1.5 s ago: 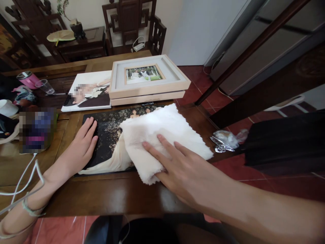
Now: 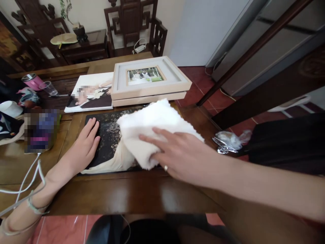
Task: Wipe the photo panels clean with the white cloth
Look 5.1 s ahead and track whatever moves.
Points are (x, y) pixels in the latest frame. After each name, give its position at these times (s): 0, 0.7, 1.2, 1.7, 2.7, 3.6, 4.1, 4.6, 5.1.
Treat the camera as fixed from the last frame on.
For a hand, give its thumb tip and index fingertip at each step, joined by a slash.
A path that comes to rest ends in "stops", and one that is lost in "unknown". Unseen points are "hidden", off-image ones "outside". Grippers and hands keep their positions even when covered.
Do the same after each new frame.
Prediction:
white cloth: (155, 131) (161, 123) (167, 170) (161, 126) (142, 170) (139, 141) (115, 144) (127, 126) (119, 117)
right hand: (161, 159)/(153, 157) (166, 149)/(155, 146) (161, 207)/(159, 203) (160, 158)/(149, 154) (133, 212)/(131, 206) (143, 175)/(130, 170) (117, 177)/(106, 175) (125, 140)/(111, 144) (115, 123)/(112, 129)

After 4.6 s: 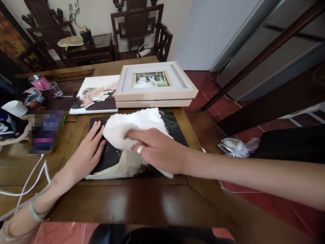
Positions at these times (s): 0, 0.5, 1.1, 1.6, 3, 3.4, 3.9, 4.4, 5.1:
white cloth: (136, 132) (128, 122) (157, 156) (175, 125) (175, 117) (185, 177) (180, 142) (171, 122) (158, 141)
right hand: (134, 147)/(119, 150) (124, 129)/(120, 135) (167, 202)/(153, 201) (175, 153)/(161, 153) (180, 141)/(167, 142) (192, 218)/(168, 211) (181, 180)/(164, 171) (174, 147)/(159, 144) (167, 171)/(147, 168)

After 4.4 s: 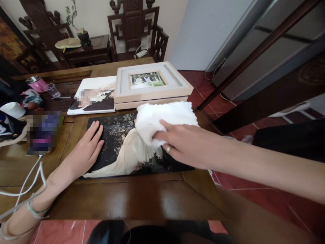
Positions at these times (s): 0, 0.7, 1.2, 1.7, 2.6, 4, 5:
white cloth: (165, 121) (153, 138) (160, 177) (147, 126) (138, 129) (136, 172) (136, 164)
left hand: (104, 142)/(104, 126) (104, 143)/(103, 127) (103, 143)/(103, 127) (103, 143)/(103, 127) (104, 143)/(104, 127) (104, 143)/(105, 125) (98, 132)/(101, 121)
right hand: (168, 144)/(154, 142) (161, 166)/(142, 164) (158, 226)/(146, 211) (152, 149)/(138, 149) (140, 156)/(125, 150) (121, 209)/(125, 204) (139, 209)/(132, 195)

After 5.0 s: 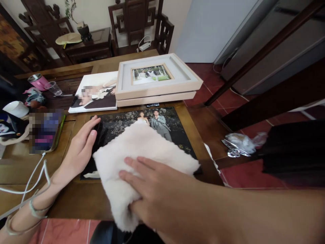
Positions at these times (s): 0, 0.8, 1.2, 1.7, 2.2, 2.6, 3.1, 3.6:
white cloth: (138, 166) (166, 156) (165, 122) (159, 135) (174, 183) (163, 120) (140, 153) (126, 148)
right hand: (141, 216)/(134, 199) (163, 196)/(154, 190) (169, 151)/(154, 147) (172, 163)/(155, 163) (174, 218)/(167, 220) (170, 142)/(154, 140) (139, 195)/(127, 188) (103, 177)/(106, 166)

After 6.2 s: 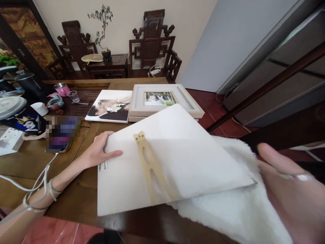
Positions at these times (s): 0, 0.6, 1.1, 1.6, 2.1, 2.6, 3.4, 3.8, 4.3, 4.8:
white cloth: (231, 193) (224, 178) (240, 155) (213, 170) (188, 185) (178, 183) (183, 167) (180, 148) (182, 148) (179, 166)
dark wedding photo panel with white back and stand: (162, 164) (149, 164) (144, 166) (143, 167) (139, 168) (138, 161) (138, 160) (137, 156) stops
left hand: (121, 152)/(117, 135) (120, 150)/(116, 135) (118, 150)/(114, 135) (120, 152)/(116, 136) (118, 149)/(107, 130) (118, 157)/(115, 131) (120, 153)/(120, 133) (120, 149)/(120, 131) (116, 150)/(118, 134) (117, 149)/(117, 138)
right hand: (241, 144)/(204, 149) (198, 156)/(201, 152) (225, 144)/(234, 143) unknown

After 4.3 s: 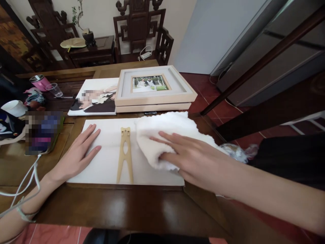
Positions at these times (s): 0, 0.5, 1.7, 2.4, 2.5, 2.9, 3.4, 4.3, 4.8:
white cloth: (170, 138) (167, 158) (168, 168) (166, 165) (165, 163) (169, 143) (167, 130) (162, 142) (164, 133)
left hand: (100, 147)/(101, 129) (100, 146)/(101, 133) (100, 153)/(100, 132) (102, 155)/(101, 129) (101, 156)/(101, 130) unknown
right hand: (178, 159)/(160, 161) (164, 185)/(159, 190) (163, 199)/(157, 202) (176, 193)/(165, 202) (180, 191)/(163, 198) (174, 171)/(160, 175) (175, 154)/(159, 157) (164, 170)/(154, 175) (172, 159)/(158, 163)

